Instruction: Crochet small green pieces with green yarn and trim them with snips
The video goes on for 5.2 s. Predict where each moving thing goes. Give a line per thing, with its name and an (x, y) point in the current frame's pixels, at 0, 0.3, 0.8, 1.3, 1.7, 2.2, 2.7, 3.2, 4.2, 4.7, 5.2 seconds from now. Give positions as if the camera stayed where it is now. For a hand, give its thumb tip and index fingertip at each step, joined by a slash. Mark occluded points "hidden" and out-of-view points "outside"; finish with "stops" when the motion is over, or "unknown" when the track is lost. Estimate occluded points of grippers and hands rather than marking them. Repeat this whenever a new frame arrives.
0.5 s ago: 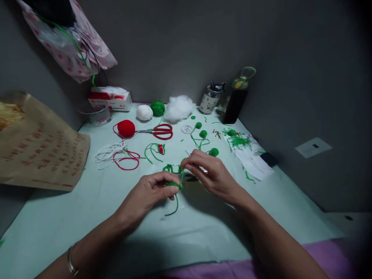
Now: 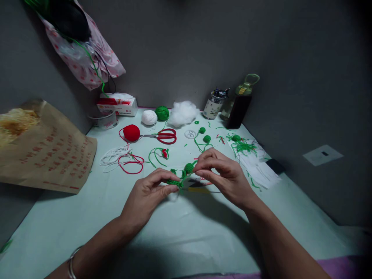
small green crocheted piece with yarn tail: (176, 184) (177, 186) (176, 187) (179, 189) (176, 186) (171, 185) (176, 193) (181, 187) (183, 190) (174, 190) (178, 193)
metal yarn needle: (191, 176) (185, 179) (184, 185) hidden hidden hidden hidden (188, 179) (182, 188) (184, 187) (186, 185)
left hand: (178, 186)/(179, 183) (178, 186)/(181, 186) (179, 188)/(182, 190) (182, 190)/(183, 190) (180, 187)/(177, 187) (180, 186)/(175, 185) (187, 196)/(180, 192) (182, 188)/(185, 185) (184, 190)/(183, 190) (184, 191)/(177, 190) (186, 193)/(180, 192)
right hand: (196, 170)/(194, 174) (195, 175)/(188, 180) (192, 178)/(186, 185) (189, 183)/(183, 188) (188, 179)/(180, 182) (182, 188)/(177, 193) (201, 160)/(202, 167) (198, 175)/(192, 178) (189, 183)/(184, 185) (182, 191)/(178, 195) (198, 167)/(198, 172)

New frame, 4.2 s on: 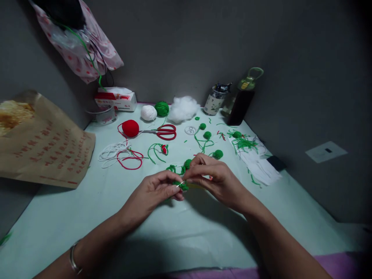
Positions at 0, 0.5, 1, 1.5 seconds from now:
small green crocheted piece with yarn tail: (181, 186) (173, 185) (177, 188) (181, 184)
metal yarn needle: (181, 184) (183, 182) (185, 181) (187, 179)
right hand: (188, 179)/(183, 180) (180, 187)/(176, 191) (197, 162)/(197, 167) (196, 172)/(191, 176)

